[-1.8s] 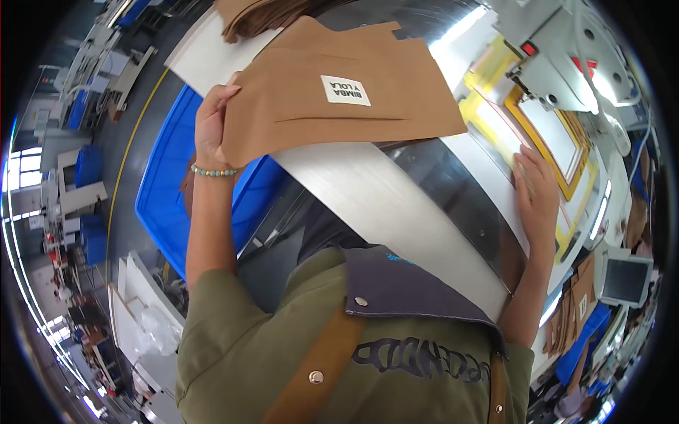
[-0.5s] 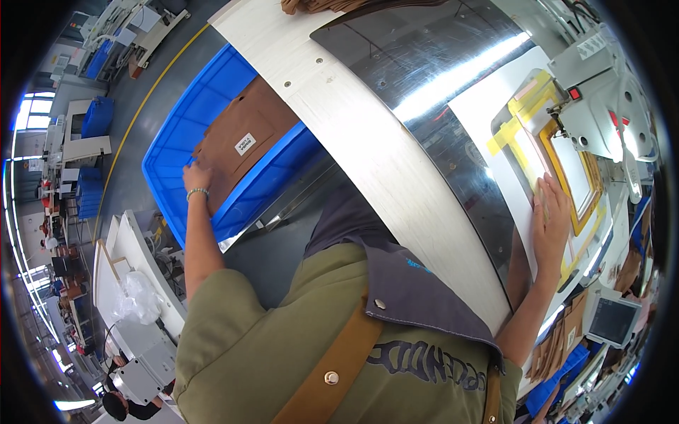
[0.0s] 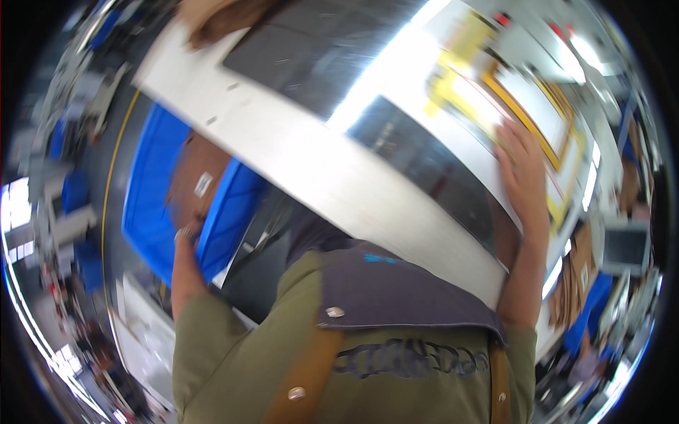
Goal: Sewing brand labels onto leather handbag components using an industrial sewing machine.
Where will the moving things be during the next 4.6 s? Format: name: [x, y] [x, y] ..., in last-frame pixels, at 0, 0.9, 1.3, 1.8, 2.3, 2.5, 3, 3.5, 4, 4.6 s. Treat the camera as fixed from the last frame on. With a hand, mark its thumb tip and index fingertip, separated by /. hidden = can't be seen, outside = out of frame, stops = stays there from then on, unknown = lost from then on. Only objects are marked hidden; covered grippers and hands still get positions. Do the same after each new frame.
white tape strip: hidden hidden hidden hidden [509, 111] [552, 168] [509, 97] [533, 102] [541, 149] [554, 136]
left hand: [203, 216]/[193, 206] [476, 131]/[480, 112] [473, 129]/[467, 118] [474, 128]/[470, 115] [481, 115]/[483, 105] [466, 92]/[471, 81] [462, 130]/[462, 82] [464, 121]/[465, 80] [464, 117]/[468, 78] [464, 114]/[471, 76]
right hand: [501, 150]/[500, 128] [512, 164]/[511, 146] [514, 163]/[515, 143] [509, 140]/[508, 121] [523, 134]/[517, 126] [541, 111]/[536, 109] [505, 106]/[507, 98] [540, 104]/[538, 98] [545, 150]/[543, 149] [559, 145]/[554, 146]

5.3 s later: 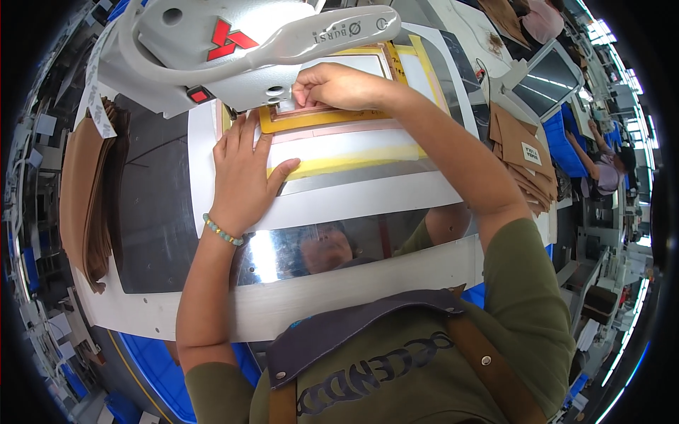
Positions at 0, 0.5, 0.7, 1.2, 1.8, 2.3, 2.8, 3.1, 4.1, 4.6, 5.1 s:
plain brown leather panel: hidden [75, 199] [75, 197] [74, 180] [162, 201] [163, 188] [170, 184] [204, 154] [342, 92] [335, 83] [330, 85]
left hand: [295, 161]/[268, 121] [200, 146]/[180, 119] [103, 164]/[94, 152] [77, 171]/[76, 167] [216, 218]/[224, 198] [159, 264]/[155, 256] [141, 281]/[137, 268] [142, 239]/[143, 217] [228, 166]/[233, 133] [232, 168]/[231, 131] [239, 174]/[236, 141]
right hand: [311, 100]/[305, 110] [402, 84]/[384, 80] [418, 69]/[406, 71] [416, 71]/[405, 74] [311, 164]/[290, 161] [238, 165]/[225, 137] [263, 173]/[262, 174] [311, 159]/[312, 158] [421, 141]/[427, 114] [429, 144]/[428, 115] [432, 143]/[429, 116]

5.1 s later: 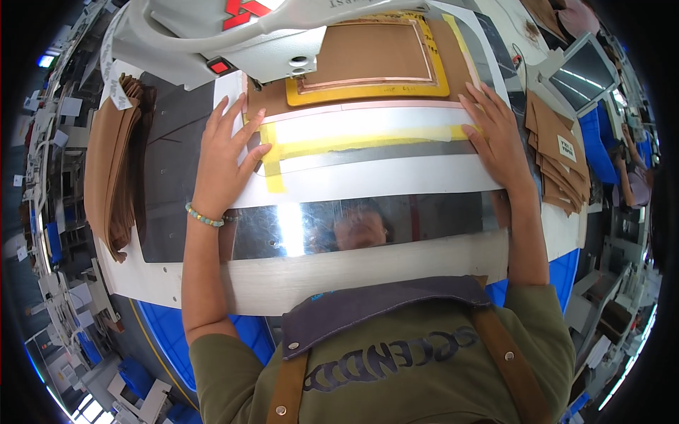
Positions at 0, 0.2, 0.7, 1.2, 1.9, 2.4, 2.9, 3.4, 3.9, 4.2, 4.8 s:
plain brown leather panel: [361, 61] [359, 61] [369, 69] [370, 67] [442, 59] stops
brown leather pocket piece with brand label: [562, 146] [562, 146] [562, 146] [564, 145] [355, 59] [347, 64] [356, 61] [356, 60] [356, 57] [356, 59] [353, 95]
left hand: [265, 147]/[263, 114] [261, 145]/[260, 112] [249, 142]/[252, 110] [244, 143]/[248, 110] [261, 102]/[261, 84] [279, 87]/[293, 69] [270, 74]/[281, 58] [283, 63]/[289, 45] [270, 50]/[285, 31] [275, 54]/[283, 30] [243, 90]/[248, 81]
right hand: [466, 126]/[464, 98] [465, 126]/[463, 99] [502, 117]/[506, 91] [558, 135]/[563, 136] [350, 51]/[347, 48] [335, 75]/[319, 67] [326, 88]/[297, 95] [327, 85]/[298, 93] [322, 88]/[300, 89] [320, 89]/[302, 89] [322, 86]/[299, 80]

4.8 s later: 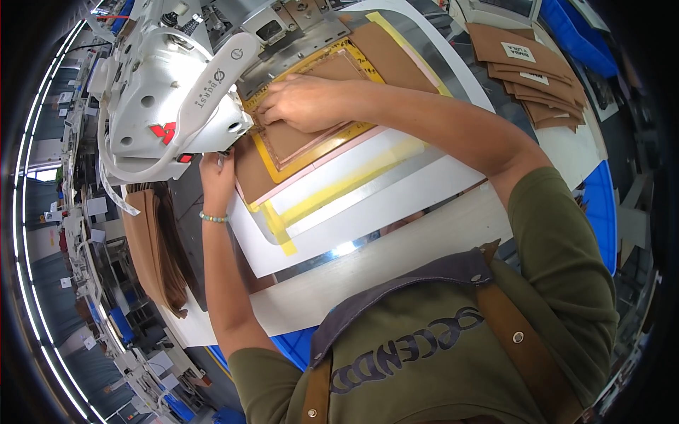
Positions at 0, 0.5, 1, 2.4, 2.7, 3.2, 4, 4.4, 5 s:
brown leather pocket piece with brand label: [315, 114] [322, 129] [329, 126] [305, 137] [291, 145] [270, 163] [252, 176] stops
left hand: [230, 149]/[231, 140] [244, 175]/[251, 162] [301, 165]/[304, 137] [329, 154]/[318, 126] [325, 153]/[311, 125] [308, 157]/[292, 129] [288, 202]/[286, 173] [291, 203]/[288, 171] [266, 187]/[270, 168]
right hand: [286, 120]/[266, 123] [300, 130]/[289, 134] [388, 99]/[363, 85] [366, 109]/[343, 99] [349, 114]/[329, 106] [321, 126]/[298, 122] [330, 140]/[303, 137] [322, 172]/[291, 170] [317, 167]/[300, 156]

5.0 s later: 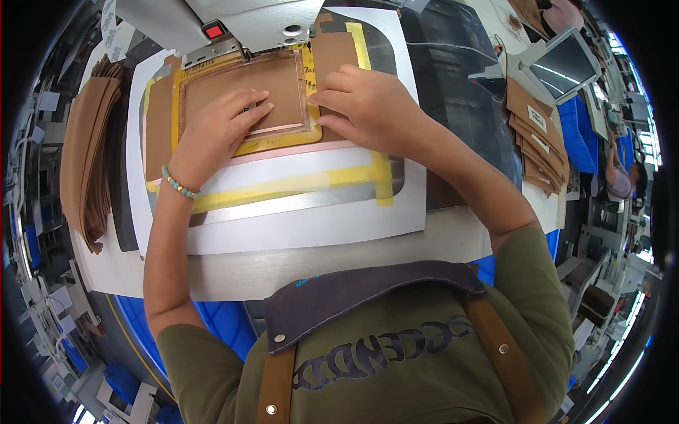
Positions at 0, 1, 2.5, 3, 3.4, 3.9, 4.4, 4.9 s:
left hand: [250, 122]/[267, 103] [269, 112]/[266, 91] [265, 105]/[264, 101] [269, 105]/[269, 99] [271, 107]/[271, 102] [272, 105]/[273, 97] [274, 108]/[274, 101] [278, 111]/[278, 105]
right hand: [325, 122]/[315, 103] [279, 96]/[283, 89] [299, 80]/[303, 77] [285, 105]/[286, 100] [285, 100]/[286, 97] [294, 96]/[286, 87] [301, 103]/[283, 98] [299, 107]/[286, 102]

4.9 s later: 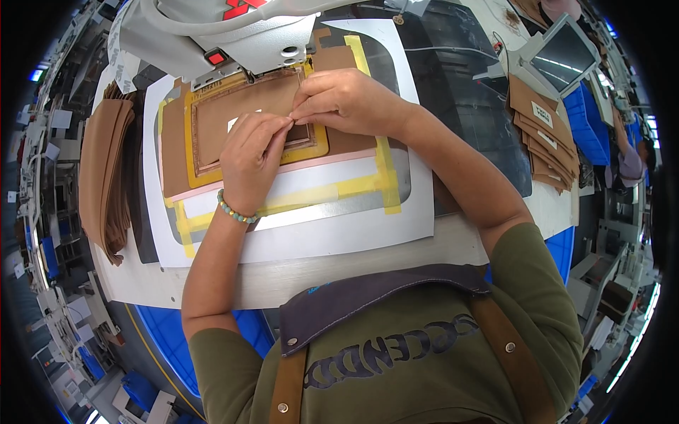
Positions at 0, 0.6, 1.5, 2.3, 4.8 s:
brown leather pocket piece with brand label: [250, 120] [249, 122] [252, 121] [252, 116] [266, 74]
left hand: [286, 128]/[285, 122] [284, 146]/[291, 136] [287, 161]/[296, 130] [287, 164]/[300, 137] [196, 85]/[192, 78]
right hand: [306, 122]/[294, 118] [333, 132]/[330, 125] [332, 143]/[314, 134] [334, 145]/[317, 137] unknown

